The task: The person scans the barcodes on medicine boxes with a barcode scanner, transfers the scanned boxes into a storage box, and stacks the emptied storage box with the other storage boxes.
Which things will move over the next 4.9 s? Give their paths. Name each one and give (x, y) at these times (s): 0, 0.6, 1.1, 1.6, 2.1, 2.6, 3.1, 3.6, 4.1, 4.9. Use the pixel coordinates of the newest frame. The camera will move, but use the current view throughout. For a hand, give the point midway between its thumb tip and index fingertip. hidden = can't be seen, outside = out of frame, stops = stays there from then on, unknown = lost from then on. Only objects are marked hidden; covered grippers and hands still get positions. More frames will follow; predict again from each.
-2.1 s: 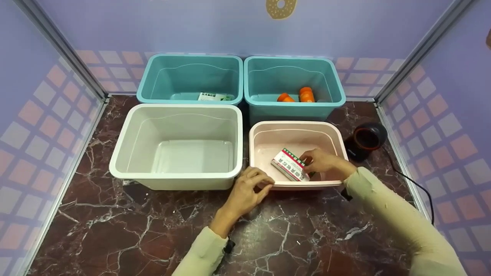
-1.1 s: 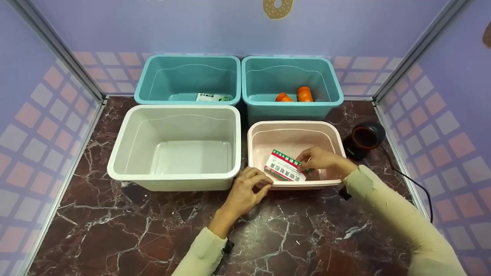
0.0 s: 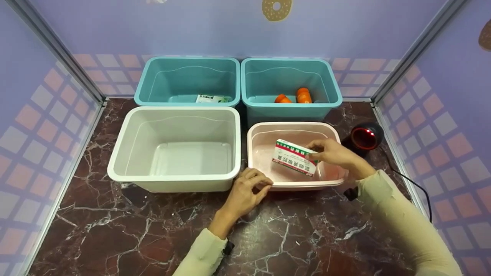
white medicine box with red and green stripes: (295, 157) (308, 151) (321, 148) (334, 148) (348, 149) (359, 152) (371, 154) (370, 157) (364, 160) (368, 153)
right hand: (302, 152) (315, 145) (329, 142) (342, 141) (356, 144) (369, 146) (380, 149) (378, 151) (370, 154) (376, 147)

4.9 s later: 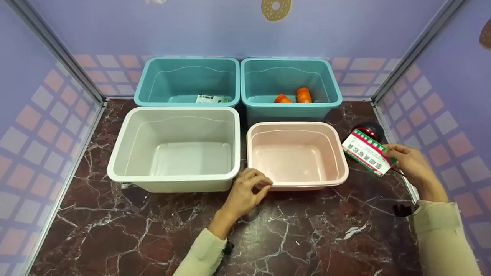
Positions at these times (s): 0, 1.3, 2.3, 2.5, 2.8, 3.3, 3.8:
white medicine box with red and green stripes: (368, 153) (342, 137) (302, 120) (296, 116) (286, 109) (270, 100) (257, 92)
right hand: (376, 147) (351, 129) (311, 114) (304, 110) (294, 104) (278, 95) (263, 87)

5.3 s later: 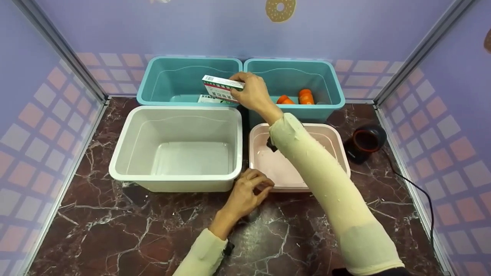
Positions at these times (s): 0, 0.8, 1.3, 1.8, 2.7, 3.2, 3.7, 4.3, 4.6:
right hand: (228, 83) (224, 83) (227, 86) (241, 92) (261, 101) (275, 106) (291, 112) (311, 116) (322, 119)

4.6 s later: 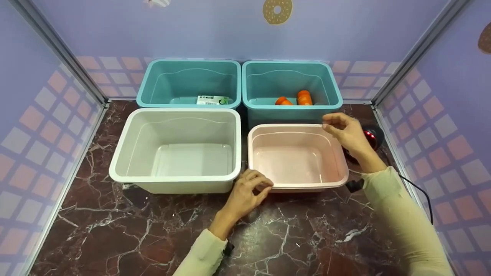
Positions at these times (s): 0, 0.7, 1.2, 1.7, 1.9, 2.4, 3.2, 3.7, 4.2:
pink plastic storage box: (297, 156) (297, 156) (297, 156) (298, 158) (299, 157) (305, 151) (304, 136) (289, 128) (265, 124)
left hand: (269, 184) (269, 184) (269, 184) (269, 185) (270, 184) (270, 180) (260, 169) (242, 162) (217, 156)
right hand: (320, 119) (333, 128) (335, 133) (336, 136) (338, 136) (347, 127) (355, 108) (345, 100) (325, 98)

